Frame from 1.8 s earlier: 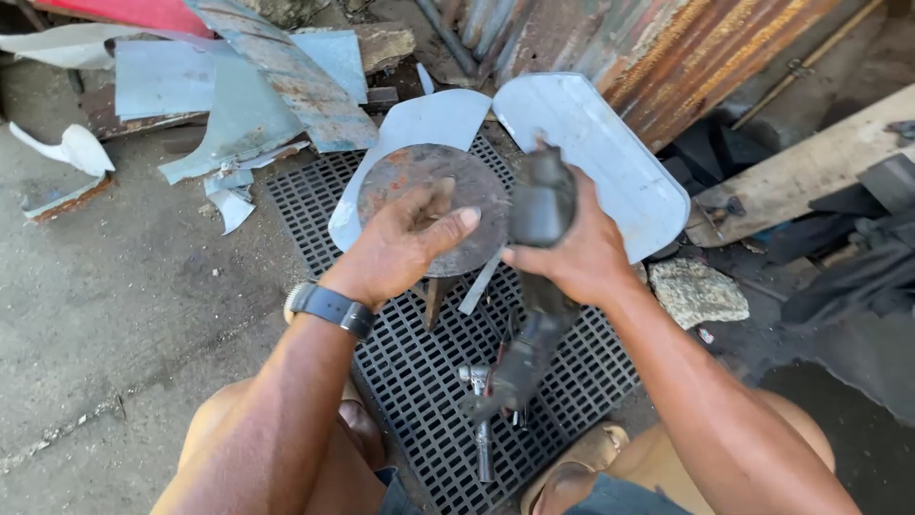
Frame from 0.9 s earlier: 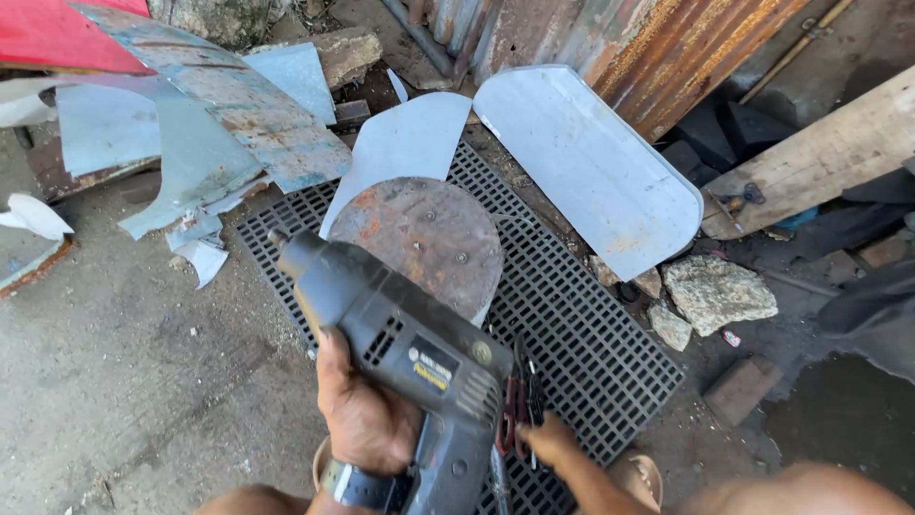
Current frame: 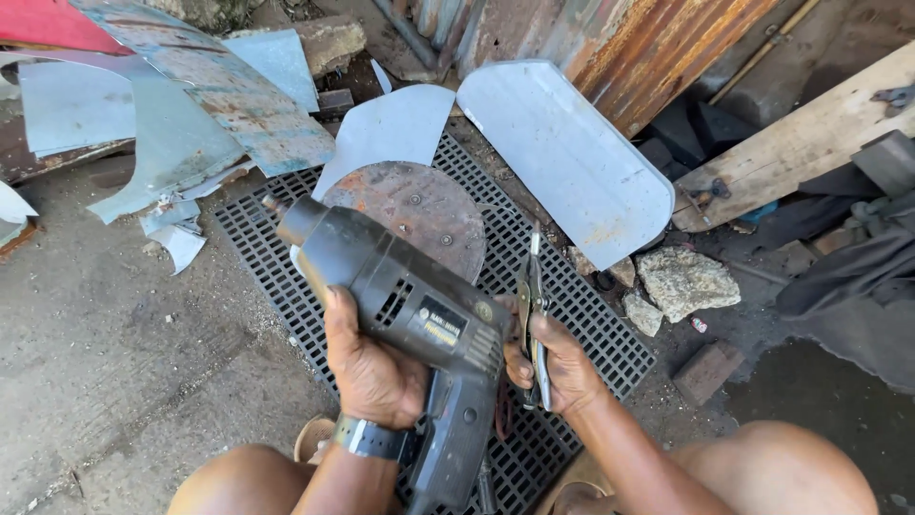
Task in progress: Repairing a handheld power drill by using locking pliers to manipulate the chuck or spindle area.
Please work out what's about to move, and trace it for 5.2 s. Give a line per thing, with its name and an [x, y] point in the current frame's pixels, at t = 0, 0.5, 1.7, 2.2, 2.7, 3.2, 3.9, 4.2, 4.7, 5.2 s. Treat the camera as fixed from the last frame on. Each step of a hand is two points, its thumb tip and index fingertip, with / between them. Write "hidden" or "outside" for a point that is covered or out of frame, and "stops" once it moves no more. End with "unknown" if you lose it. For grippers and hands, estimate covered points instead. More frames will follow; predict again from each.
dark gray power drill: [405, 305] [426, 316] [443, 378] [449, 389] [456, 394] [456, 400] [475, 404] stops
locking pliers with screwdriver bit: [535, 318] [496, 363] [611, 253] [759, 219] [701, 230] [672, 238] [679, 296] [656, 317] [653, 317] [640, 335]
left hand: [340, 297]/[351, 258] [373, 297]/[414, 265] [388, 340]/[459, 300] [390, 340]/[453, 304] [388, 347]/[487, 326] [399, 355]/[486, 328] [432, 345]/[477, 322] [433, 342]/[480, 329] [432, 342]/[477, 330] [429, 339]/[463, 329]
right hand: [536, 321]/[498, 308] [494, 398]/[504, 330] [612, 271]/[617, 249] [839, 216]/[790, 178] [688, 224]/[688, 207] [695, 252]/[659, 194] [639, 295]/[636, 263] [611, 323]/[612, 275] [610, 327]/[613, 278] [604, 370]/[582, 286]

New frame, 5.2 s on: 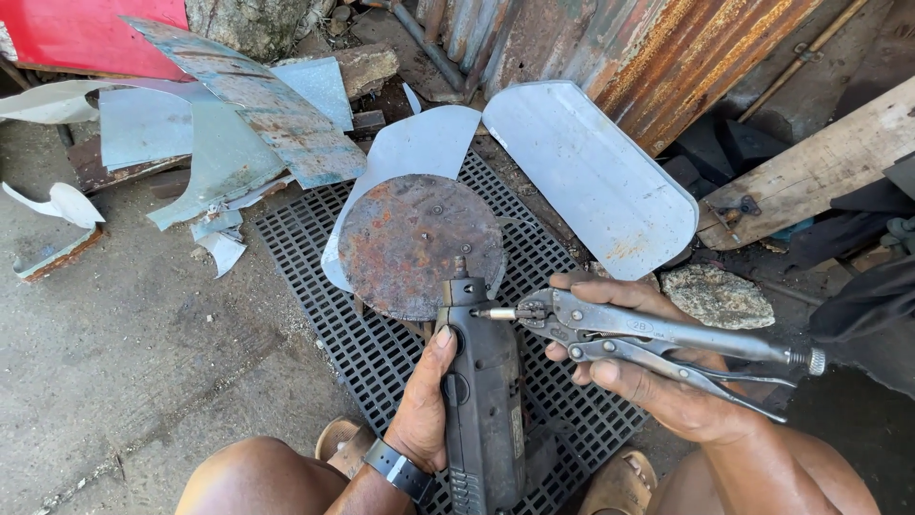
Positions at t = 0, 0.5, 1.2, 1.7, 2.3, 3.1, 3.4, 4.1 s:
dark gray power drill: [480, 401] [489, 408] [487, 393] [479, 396] [483, 408] [495, 413] [489, 413] [484, 409]
locking pliers with screwdriver bit: [650, 340] [674, 340] [546, 196] [618, 239] [659, 328] [677, 288] [672, 351] [662, 325]
left hand: [445, 336]/[479, 331] [460, 340]/[496, 329] [437, 310]/[483, 307] [428, 317]/[484, 320] [448, 335]/[495, 331] [475, 352]/[507, 328] [460, 345]/[496, 346] [456, 341]/[491, 329]
right hand: [604, 362]/[587, 284] [591, 365]/[600, 298] [482, 240]/[489, 198] [527, 277]/[539, 252] [578, 356]/[577, 295] [592, 307]/[603, 251] [585, 389]/[588, 306] [585, 368]/[583, 282]

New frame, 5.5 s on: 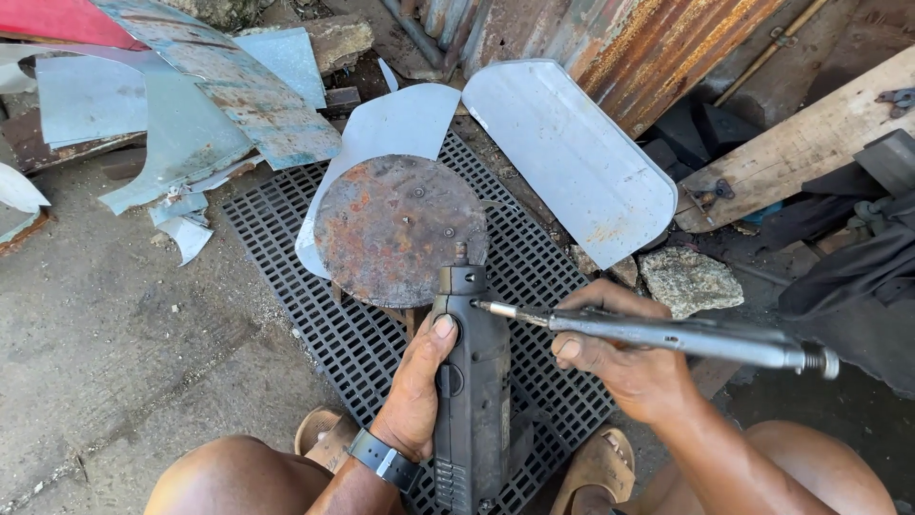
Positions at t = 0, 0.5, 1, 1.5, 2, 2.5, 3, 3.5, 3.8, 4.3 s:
dark gray power drill: [472, 393] [470, 393] [445, 369] [481, 382] [466, 384] [482, 390] [482, 388] [484, 393] [482, 395] [462, 382]
locking pliers with screwdriver bit: [665, 335] [680, 240] [405, 229] [419, 231] stops
left hand: [447, 324]/[478, 312] [429, 327]/[467, 313] [393, 307]/[446, 300] [459, 315]/[474, 311] [461, 328]/[455, 303] [484, 337]/[476, 302] [459, 335]/[479, 309] [468, 339]/[489, 313] [468, 341]/[488, 310] [415, 318]/[461, 334]
right hand: [562, 351]/[559, 319] [610, 237]/[599, 238] [407, 254]/[434, 229] [488, 308]/[482, 289] [483, 311]/[490, 300] [506, 299]/[507, 287] [522, 294]/[517, 283] [516, 301]/[514, 298] [515, 298]/[511, 283] [476, 254]/[473, 249]

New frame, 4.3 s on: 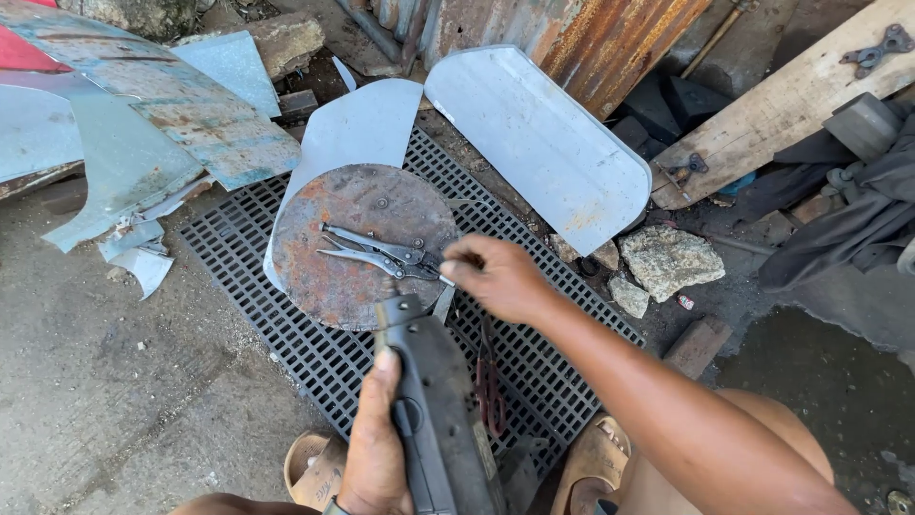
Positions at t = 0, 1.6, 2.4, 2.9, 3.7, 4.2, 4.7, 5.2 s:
dark gray power drill: [440, 415] [456, 508] [466, 507] outside outside outside outside outside
locking pliers with screwdriver bit: [382, 253] [751, 473] [729, 438] outside [598, 502] [590, 501] outside [618, 500]
left hand: [383, 354]/[435, 361] [355, 470]/[431, 378] outside/[466, 510] unknown
right hand: [445, 271]/[442, 264] [835, 460]/[710, 382] [742, 422]/[690, 377] outside/[574, 423] outside/[581, 433] [679, 512]/[586, 437] [635, 503]/[588, 483] [678, 507]/[612, 444]

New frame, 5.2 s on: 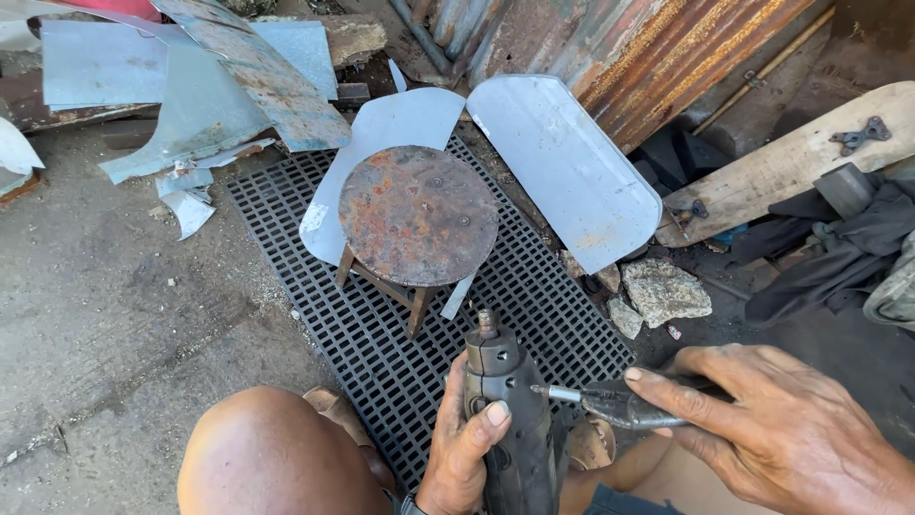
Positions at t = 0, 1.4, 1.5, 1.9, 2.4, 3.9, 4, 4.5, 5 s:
locking pliers with screwdriver bit: [643, 406] [644, 379] [643, 387] [643, 392] [656, 418] [637, 383] [637, 383] [635, 385] [643, 416]
left hand: [498, 405]/[495, 345] [491, 395]/[485, 338] [492, 396]/[489, 339] [495, 399]/[499, 344] [507, 398]/[478, 332] [493, 396]/[497, 340] [492, 395]/[497, 339] [491, 397]/[496, 340] [510, 402]/[489, 335]
right hand: [680, 440]/[634, 379] [676, 406]/[636, 346] [674, 421]/[633, 353] [665, 421]/[622, 358] [629, 406]/[605, 421] [672, 398]/[624, 353] [675, 402]/[627, 354] [671, 387]/[623, 354] [617, 425]/[622, 447]

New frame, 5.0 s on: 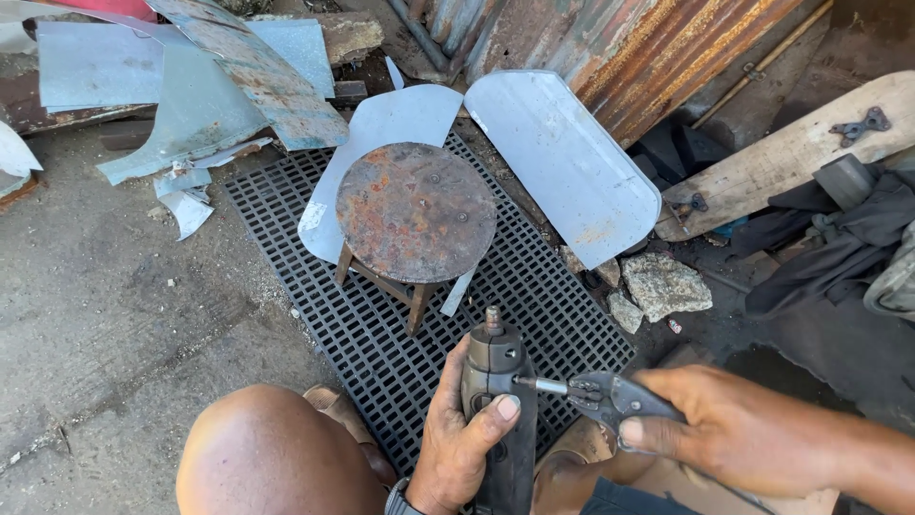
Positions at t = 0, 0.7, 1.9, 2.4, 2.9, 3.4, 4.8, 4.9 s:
locking pliers with screwdriver bit: [643, 412] [631, 386] [644, 392] [654, 416] [670, 434] [604, 414] [628, 394] [627, 392]
left hand: [509, 399]/[489, 333] [492, 393]/[494, 336] [515, 399]/[482, 331] [523, 399]/[478, 328] [532, 408]/[491, 330] [515, 400]/[476, 333] [499, 395]/[488, 333] [501, 396]/[488, 334]
right hand: [617, 421]/[623, 443] [668, 417]/[626, 362] [653, 422]/[613, 343] [627, 449]/[590, 377] [630, 427]/[581, 376] [653, 441]/[593, 395] [651, 436]/[605, 385] [653, 435]/[605, 386]

